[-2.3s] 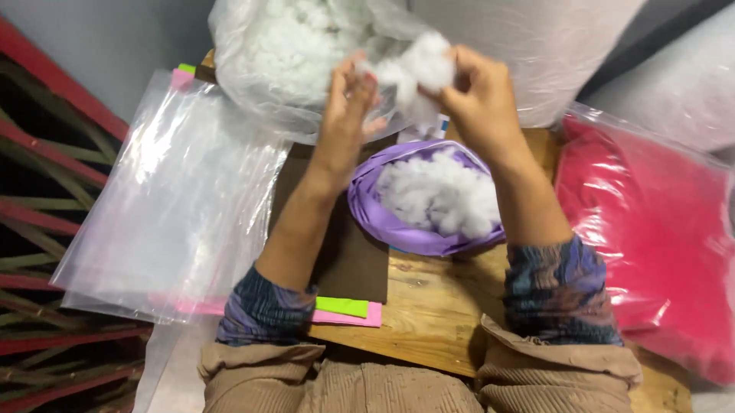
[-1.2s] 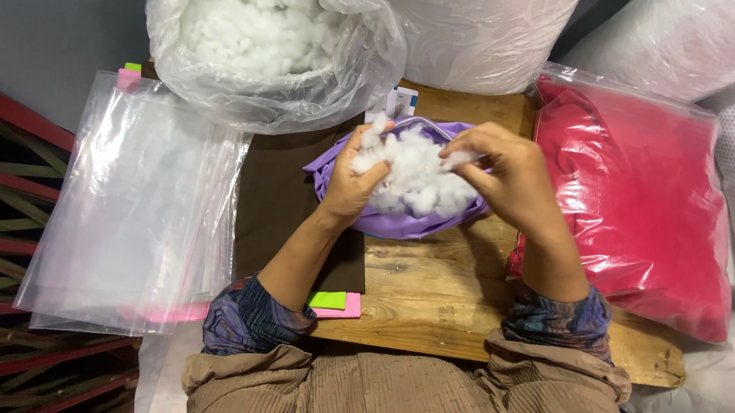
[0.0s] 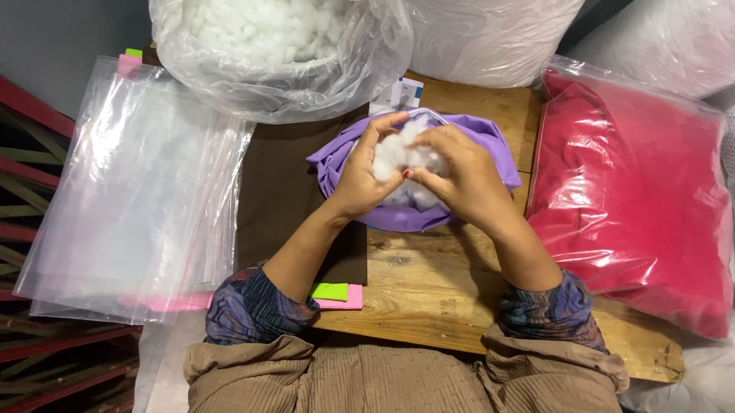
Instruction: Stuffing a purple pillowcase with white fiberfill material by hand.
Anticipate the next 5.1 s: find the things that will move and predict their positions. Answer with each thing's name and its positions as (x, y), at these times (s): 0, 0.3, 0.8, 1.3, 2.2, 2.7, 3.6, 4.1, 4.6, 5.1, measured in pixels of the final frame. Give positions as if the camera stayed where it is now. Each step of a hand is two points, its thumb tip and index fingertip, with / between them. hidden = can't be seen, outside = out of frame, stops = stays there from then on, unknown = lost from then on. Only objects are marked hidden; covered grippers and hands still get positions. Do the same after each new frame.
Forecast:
clump of white fiberfill: (396, 155) (386, 148) (395, 159) (370, 134) (373, 134) (364, 126) (412, 153) (370, 129) (402, 145) (364, 126)
left hand: (405, 169)/(402, 108) (393, 159)/(391, 104) (406, 170)/(403, 106) (374, 138)/(371, 101) (375, 139)/(376, 102) (370, 127)/(363, 110) (414, 173)/(420, 118) (374, 138)/(379, 107) (398, 162)/(397, 118) (377, 141)/(369, 105)
right hand: (410, 171)/(413, 145) (471, 149)/(477, 132) (448, 153)/(451, 140) (432, 166)/(435, 111) (426, 167)/(430, 116) (440, 154)/(445, 145) (419, 153)/(415, 146) (474, 129)/(475, 116) (449, 124)/(444, 126) (526, 131)/(521, 112)

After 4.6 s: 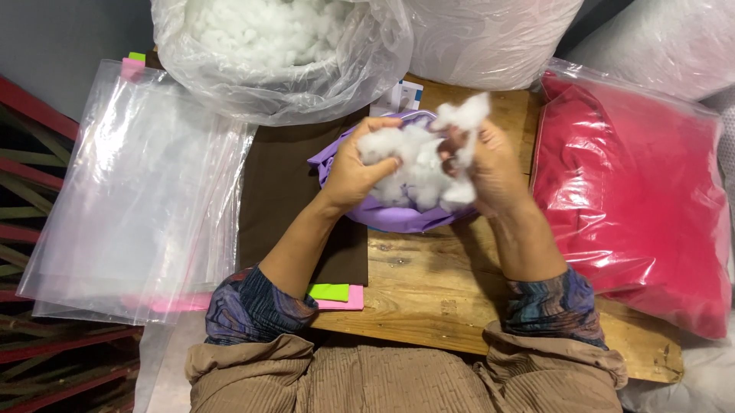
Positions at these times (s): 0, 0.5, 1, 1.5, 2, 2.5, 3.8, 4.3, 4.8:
clump of white fiberfill: (402, 147) (364, 127) (385, 142) (354, 125) (340, 121) (368, 140) (371, 144) (374, 139) (368, 152)
left hand: (398, 164)/(397, 119) (376, 142)/(369, 107) (403, 167)/(394, 116) (373, 131)/(364, 104) (362, 120)/(349, 110) (393, 145)/(375, 138) (392, 155)/(379, 141) (403, 142)/(386, 139) (377, 162)/(371, 144)
right hand: (448, 126)/(443, 127) (523, 132)/(518, 114) (406, 169)/(404, 138) (445, 169)/(446, 139) (435, 167)/(433, 154) (428, 139)/(426, 137) (408, 164)/(401, 154) (423, 149)/(425, 152) (425, 162)/(419, 145)

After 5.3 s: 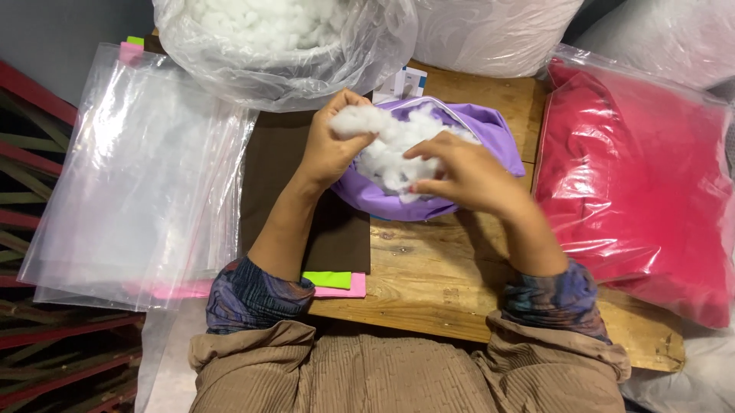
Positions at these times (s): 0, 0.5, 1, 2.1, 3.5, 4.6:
clump of white fiberfill: (361, 122) (378, 124) (392, 129) (407, 128) (413, 138) (403, 152)
left hand: (377, 136)/(369, 116) (372, 127)/(383, 96) (386, 126)/(372, 103) (399, 134)/(383, 128) (399, 135)/(399, 118) (387, 164)/(390, 153)
right hand: (416, 191)/(408, 160) (423, 148)/(426, 111) (426, 145)/(433, 113) (422, 154)/(427, 148) (419, 158)/(417, 104) (415, 168)/(410, 141)

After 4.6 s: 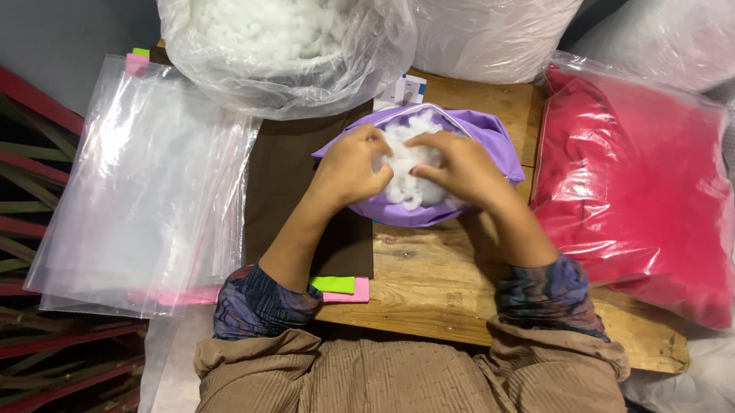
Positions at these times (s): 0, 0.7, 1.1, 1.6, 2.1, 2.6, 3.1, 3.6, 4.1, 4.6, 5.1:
clump of white fiberfill: (402, 155) (457, 154) (432, 156) (414, 141) hidden hidden hidden hidden hidden hidden hidden
clump of white fiberfill: hidden hidden hidden hidden hidden hidden hidden hidden (268, 46) outside (432, 130)
left hand: (387, 167)/(390, 156) (411, 160)/(405, 158) (424, 158)/(425, 146) (366, 134)/(379, 124) (388, 171)/(396, 157) (396, 171)/(401, 149) (402, 151)/(398, 128) (314, 85)/(310, 67) (248, 45)/(250, 47) outside (427, 139)/(430, 122)
right hand: (415, 171)/(409, 144) (504, 90)/(461, 84) (462, 122)/(443, 91) (457, 128)/(446, 120) (414, 177)/(405, 141) (418, 177)/(410, 143) (412, 173)/(401, 134) (316, 66)/(309, 35) (275, 67)/(267, 51) (337, 0)/outside (443, 147)/(435, 130)

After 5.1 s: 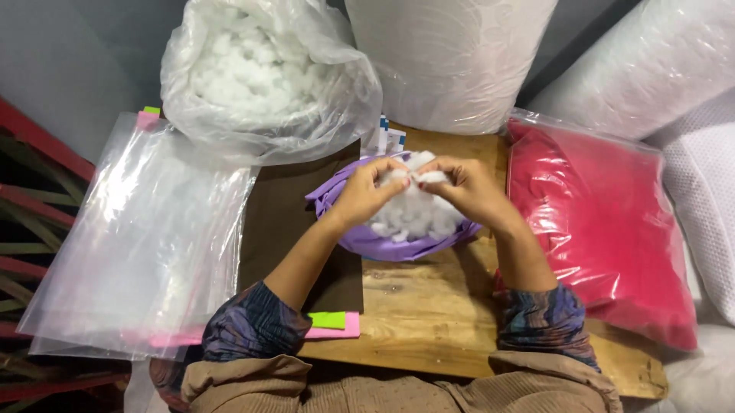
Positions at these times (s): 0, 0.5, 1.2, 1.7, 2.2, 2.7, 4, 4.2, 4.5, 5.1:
clump of white fiberfill: (411, 174) (400, 186) (377, 192) (364, 192) (362, 189) (362, 192) (374, 198) (371, 203) (364, 201) (370, 212)
left hand: (407, 182)/(409, 167) (392, 191)/(393, 174) (384, 195)/(375, 164) (374, 192)/(365, 180) (367, 196)/(363, 187) (366, 194)/(360, 182) (367, 203)/(368, 188) (373, 208)/(369, 196) (373, 205)/(369, 191) (378, 218)/(382, 204)
right hand: (422, 189)/(413, 174) (417, 207)/(411, 200) (394, 209)/(389, 193) (427, 188)/(423, 182) (489, 162)/(487, 155) (415, 205)/(408, 190) (415, 196)/(411, 171) (396, 202)/(394, 172) (416, 188)/(411, 180) (436, 178)/(434, 179)

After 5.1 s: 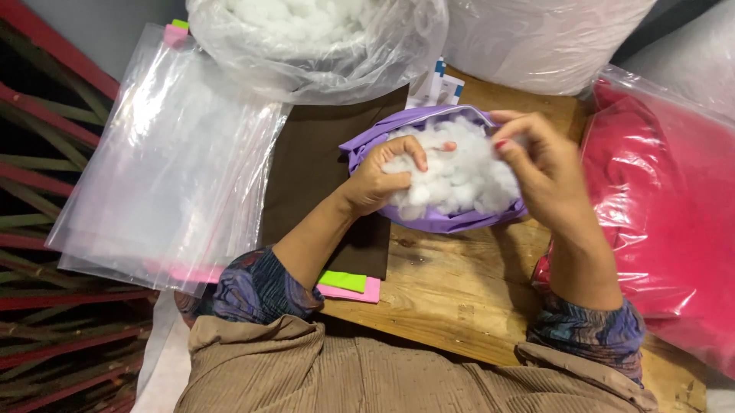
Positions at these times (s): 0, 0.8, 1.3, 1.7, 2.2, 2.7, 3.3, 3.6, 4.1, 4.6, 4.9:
clump of white fiberfill: (411, 172) (414, 165) (434, 179) (423, 176) (421, 151) (434, 164) (422, 142) (414, 141) (418, 153) (415, 155) (410, 146)
left hand: (420, 181)/(427, 165) (421, 175)/(426, 150) (427, 203)/(435, 209) (428, 189)/(439, 187) (416, 156)/(419, 117) (445, 188)/(444, 133) (416, 157)/(413, 126) (413, 157)/(416, 117) (422, 164)/(427, 126) (418, 170)/(430, 129) (412, 145)/(415, 121)
right hand: (499, 142)/(496, 142) (529, 133)/(548, 117) (444, 184)/(431, 149) (502, 139)/(504, 125) (452, 193)/(440, 155) (445, 160)/(449, 152) (483, 158)/(484, 122) (464, 166)/(469, 121) (477, 149)/(477, 137) (437, 170)/(433, 161) (455, 175)/(454, 159)

